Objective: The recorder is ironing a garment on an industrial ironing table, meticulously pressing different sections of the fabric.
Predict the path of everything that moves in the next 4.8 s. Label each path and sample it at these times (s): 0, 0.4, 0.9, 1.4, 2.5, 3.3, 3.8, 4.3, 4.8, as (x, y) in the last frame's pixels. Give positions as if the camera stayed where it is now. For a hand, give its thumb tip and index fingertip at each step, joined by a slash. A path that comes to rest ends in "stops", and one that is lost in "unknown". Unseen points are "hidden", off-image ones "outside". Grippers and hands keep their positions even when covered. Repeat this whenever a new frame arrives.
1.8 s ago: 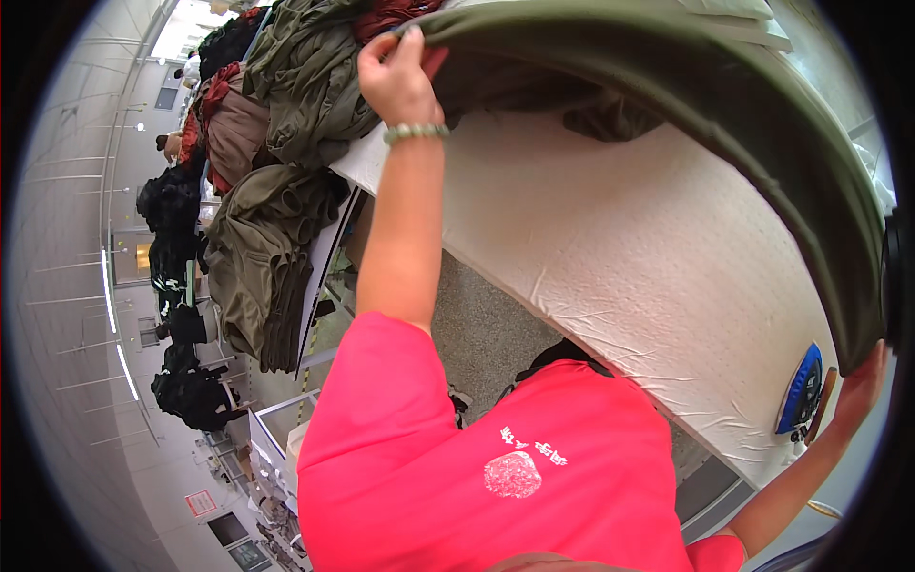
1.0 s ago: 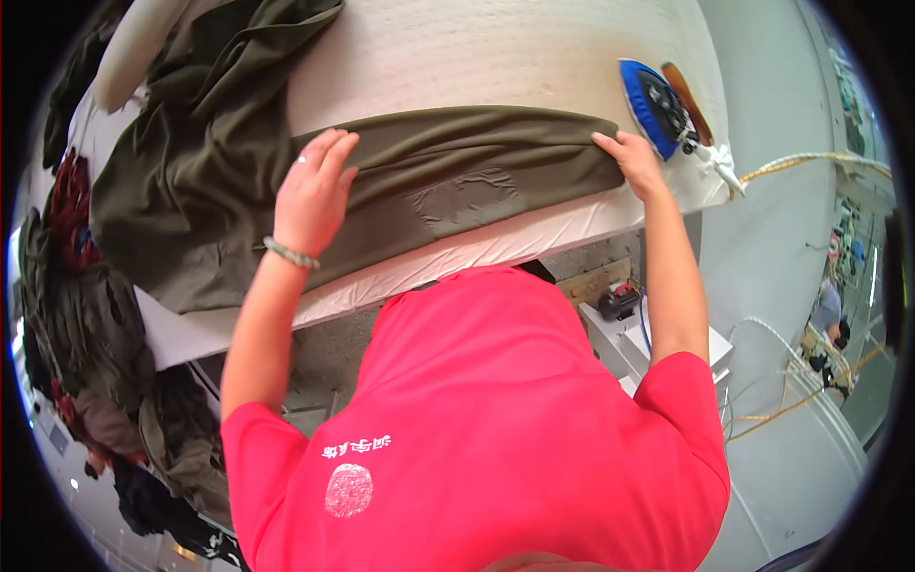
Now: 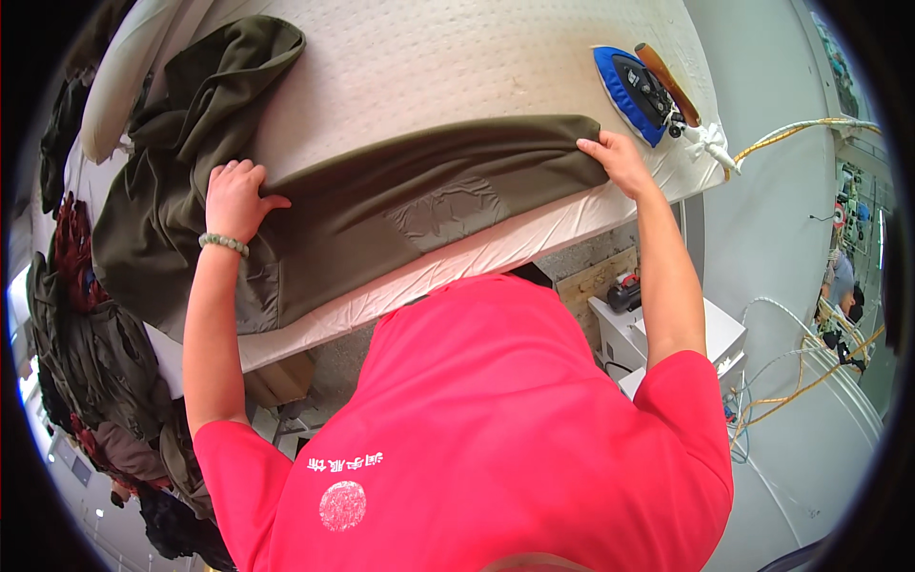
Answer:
olive green fleece jacket: (293, 222) (301, 223) (293, 236) (293, 241) (284, 229) (278, 233) (289, 217) (310, 202) (314, 213)
left hand: (273, 205)/(261, 177) (296, 205)/(291, 199) (288, 213)/(283, 209) (275, 214)/(272, 215) (367, 160)/(358, 149) (273, 168)/(263, 162) (376, 214)/(366, 174) (392, 200)/(355, 167) (516, 179)/(497, 127)
right hand: (578, 141)/(575, 144) (573, 138)/(573, 135) (575, 139)/(574, 132) (586, 137)/(591, 127) (413, 195)/(411, 139) (341, 256)/(313, 213) (580, 156)/(591, 128) (614, 167)/(605, 119) (578, 153)/(573, 119)

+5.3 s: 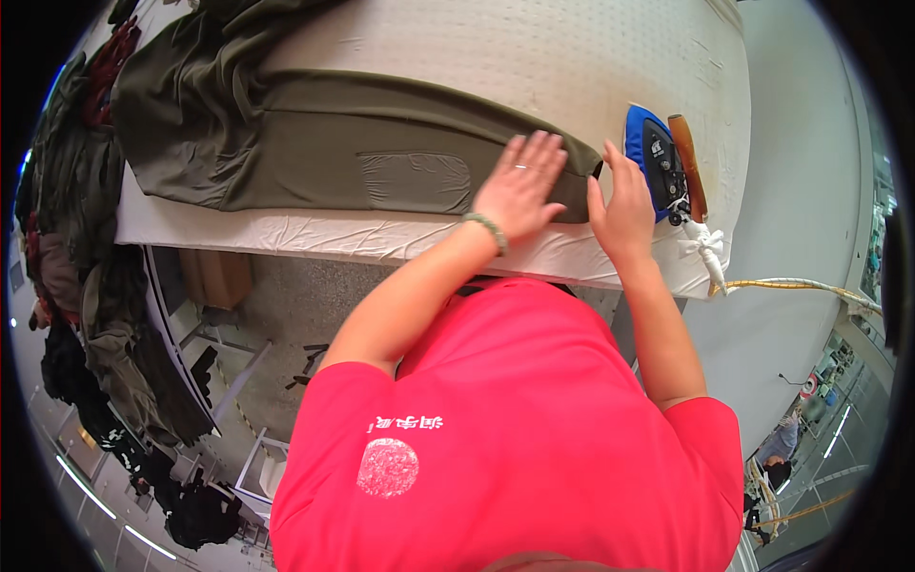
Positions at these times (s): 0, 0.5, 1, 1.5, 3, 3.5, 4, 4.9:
olive green fleece jacket: (307, 140) (311, 134) (329, 129) (328, 128) (300, 117) (284, 120) (287, 109) (277, 132)
blue steam iron with wooden handle: (662, 164) (662, 164) (662, 164) (662, 164) (563, 186) (552, 196) (554, 193) (373, 134)
left hand: (554, 202)/(554, 147) (423, 103)/(420, 58) (436, 125)/(436, 95) (436, 95)/(438, 74) (425, 206)/(471, 175) (457, 161)/(488, 133) (452, 97)/(441, 84) (201, 110)/(204, 105)
right hand: (580, 184)/(601, 141) (501, 172)/(521, 121) (501, 180)/(509, 134) (456, 162)/(470, 109) (586, 202)/(596, 160) (567, 219)/(580, 176) (569, 221)/(581, 178) (379, 151)/(398, 122)

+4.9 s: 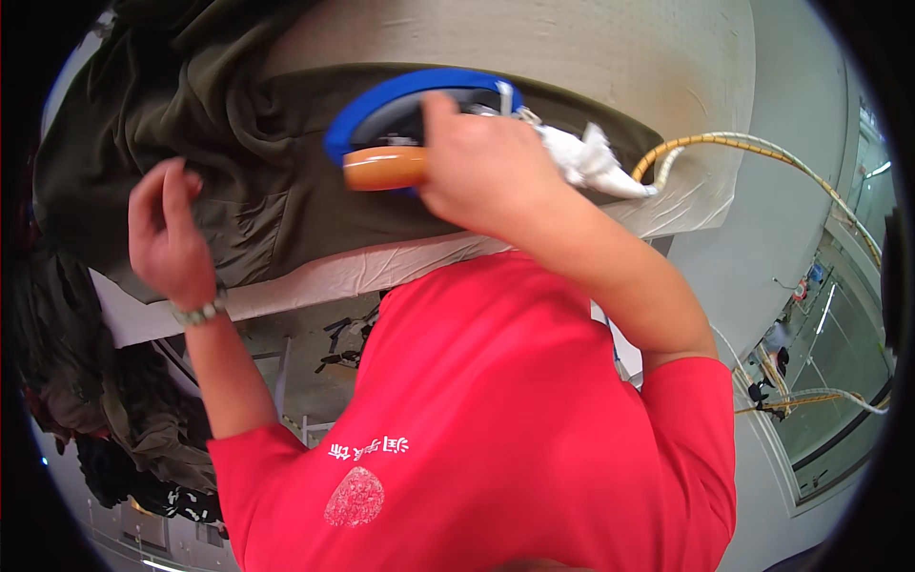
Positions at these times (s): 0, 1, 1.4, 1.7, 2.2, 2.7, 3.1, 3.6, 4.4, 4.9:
olive green fleece jacket: (293, 164) (295, 210) (305, 175) (307, 183) (334, 170) (375, 154) hidden hidden (352, 178) (258, 194)
blue steam iron with wooden handle: (422, 140) (597, 150) (431, 221) (577, 147) (682, 125) (688, 108) (536, 127) (583, 126) (625, 164) (391, 182)
left hand: (176, 177)/(174, 168) (219, 302)/(236, 289) (238, 291)/(241, 280) (472, 213)/(452, 170) (505, 178)/(461, 145) (512, 156)/(414, 161) unknown
right hand: (443, 164)/(455, 125) (595, 150)/(612, 142) (464, 238)/(468, 182) (586, 159)/(608, 122) (693, 117)/(700, 133) (698, 110)/(704, 108) (552, 117)/(542, 91) (594, 124)/(595, 101) (641, 171)/(651, 144) (427, 188)/(431, 145)

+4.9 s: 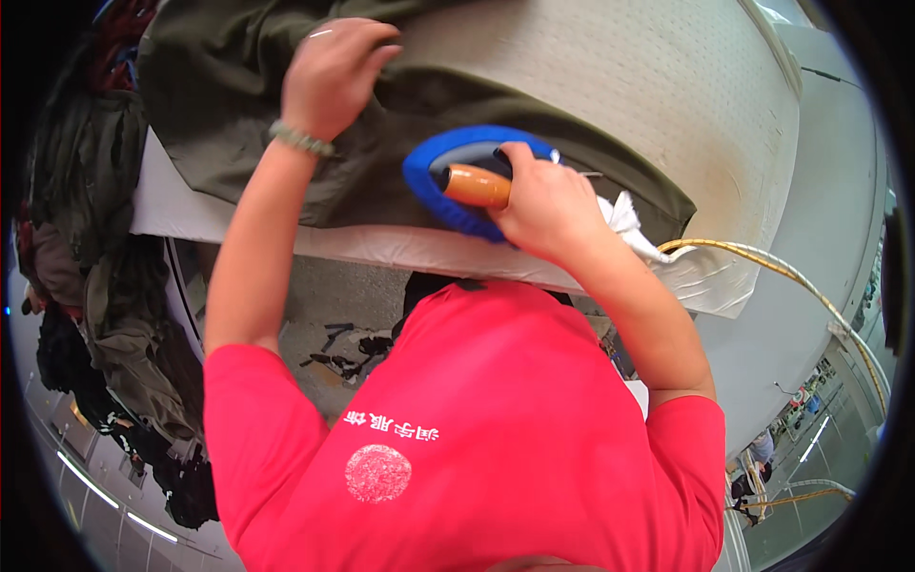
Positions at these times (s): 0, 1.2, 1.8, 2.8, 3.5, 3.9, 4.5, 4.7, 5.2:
olive green fleece jacket: (357, 143) (636, 210) (599, 220) (256, 241) (395, 83) (416, 92) (450, 95) (450, 82) (440, 82)
blue steam iron with wooden handle: (479, 180) (740, 205) stops
left hand: (376, 48)/(369, 29) (345, 349)/(335, 323) (302, 366)/(288, 349) unknown
right hand: (512, 193)/(524, 160) (731, 180)/(736, 167) (689, 154)/(689, 129) (671, 247)/(674, 234) (672, 210)/(677, 216) (672, 231)/(680, 222) (691, 240)/(681, 237) (687, 222)/(678, 215) (659, 249)/(680, 225)

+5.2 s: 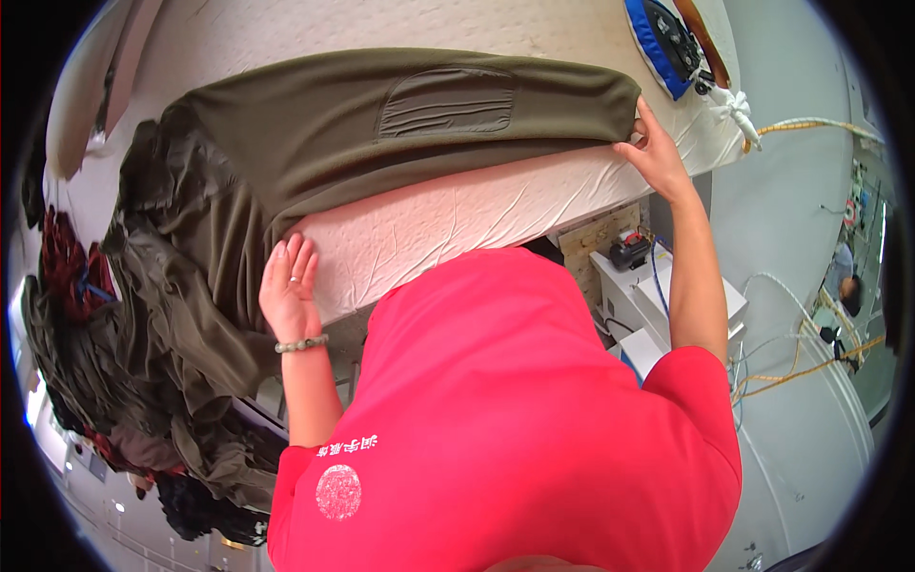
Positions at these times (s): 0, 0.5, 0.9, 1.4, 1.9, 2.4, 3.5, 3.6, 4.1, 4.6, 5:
olive green fleece jacket: (286, 150) (249, 207) (110, 184) (273, 148) (291, 157) (303, 133) (315, 126) stops
left hand: (273, 242)/(283, 235) (228, 244)/(236, 220) (36, 291)/(46, 263) (268, 196)/(284, 213) (252, 95)/(252, 77) (257, 72)/(255, 66) (309, 182)/(301, 170) (303, 186)/(294, 174) (308, 175)/(305, 164) (340, 170)/(341, 162) (402, 190)/(403, 185)
right hand: (615, 141)/(625, 101) (701, 97)/(684, 62) outside (642, 93)/(640, 59) (620, 86)/(619, 88) (630, 92)/(626, 85) (624, 120)/(626, 95) (625, 120)/(626, 96) (623, 119)/(622, 107) (638, 112)/(648, 104) (550, 165)/(548, 149)

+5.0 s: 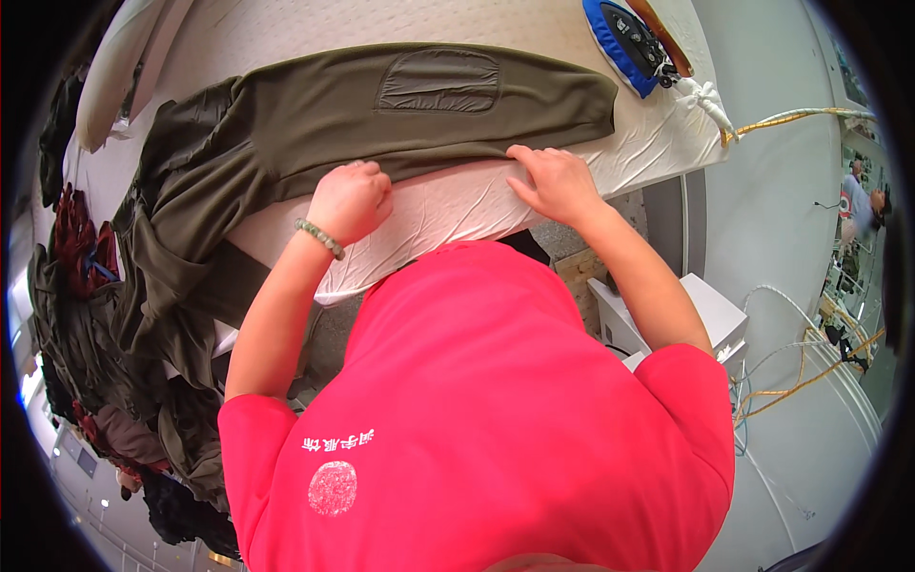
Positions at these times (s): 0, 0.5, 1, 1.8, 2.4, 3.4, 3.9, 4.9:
olive green fleece jacket: (303, 129) (299, 136) (293, 133) (252, 152) (297, 128) (313, 137) (341, 130) (336, 133)
left hand: (380, 186)/(381, 181) (387, 154)/(386, 150) (405, 192)/(404, 169) (276, 151)/(285, 157) (290, 184)/(289, 197) (397, 124)/(392, 91) (428, 121)/(399, 84) (557, 161)/(553, 113)
right hand: (519, 162)/(516, 147) (516, 142)/(519, 134) (456, 192)/(452, 161) (340, 148)/(315, 128) (321, 226)/(299, 177) (610, 90)/(613, 80) (610, 110)/(606, 87) (587, 125)/(585, 107)

